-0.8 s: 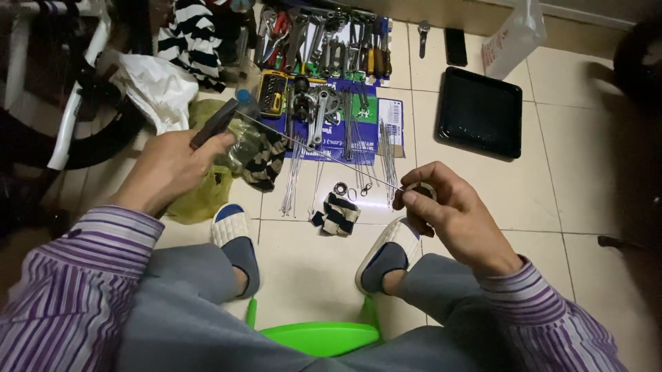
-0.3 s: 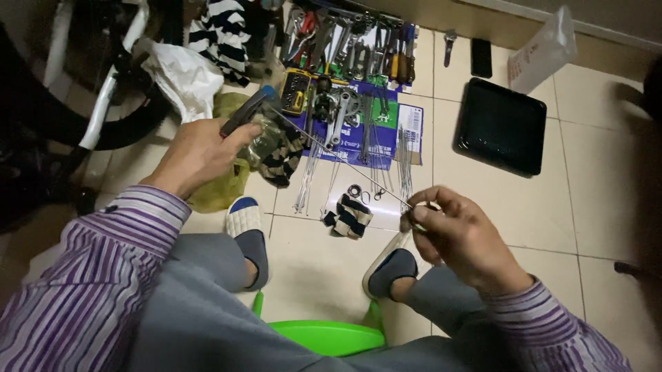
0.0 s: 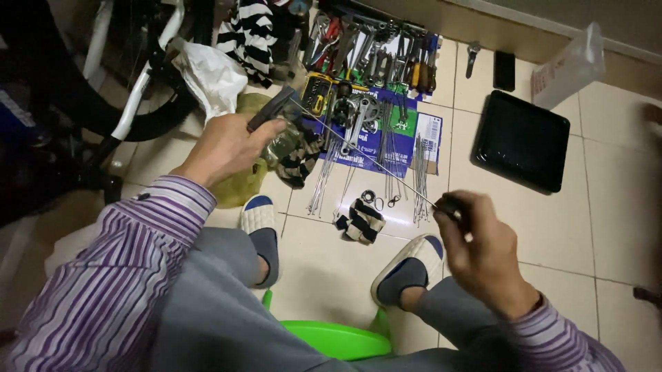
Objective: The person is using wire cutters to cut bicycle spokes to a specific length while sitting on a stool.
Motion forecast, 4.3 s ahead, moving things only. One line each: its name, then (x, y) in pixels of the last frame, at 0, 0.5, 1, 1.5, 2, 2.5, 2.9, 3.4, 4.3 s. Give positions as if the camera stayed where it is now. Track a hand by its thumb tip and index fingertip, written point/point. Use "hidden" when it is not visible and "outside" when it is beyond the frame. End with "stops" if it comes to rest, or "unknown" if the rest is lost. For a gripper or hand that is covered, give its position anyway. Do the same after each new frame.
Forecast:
red-handled pliers: (264, 115) (238, 94) (266, 137) (274, 138) (274, 139) (274, 141) (274, 142) (271, 126) (264, 114)
thin metal bicycle spoke: (366, 156) (350, 156) (384, 134) (383, 161) (387, 160) (385, 162) (385, 163) (385, 160) (361, 149)
small dark rag scrap: (451, 208) (433, 223) (449, 212) (456, 214) (469, 215) (468, 214) (468, 215) (459, 221) (439, 226)
left hand: (283, 120)/(256, 152) (258, 98)/(253, 127) (280, 142)/(280, 145) (292, 144)/(287, 146) (289, 149)/(278, 160) (288, 151)/(277, 158) (289, 153)/(271, 164) (288, 137)/(275, 148) (279, 123)/(253, 146)
right hand: (438, 215)/(440, 199) (435, 207)/(421, 211) (461, 196)/(447, 192) (454, 209)/(455, 191) (456, 211)/(465, 196) (456, 210)/(465, 196) (455, 209)/(463, 198) (458, 208)/(460, 193) (445, 206)/(435, 206)

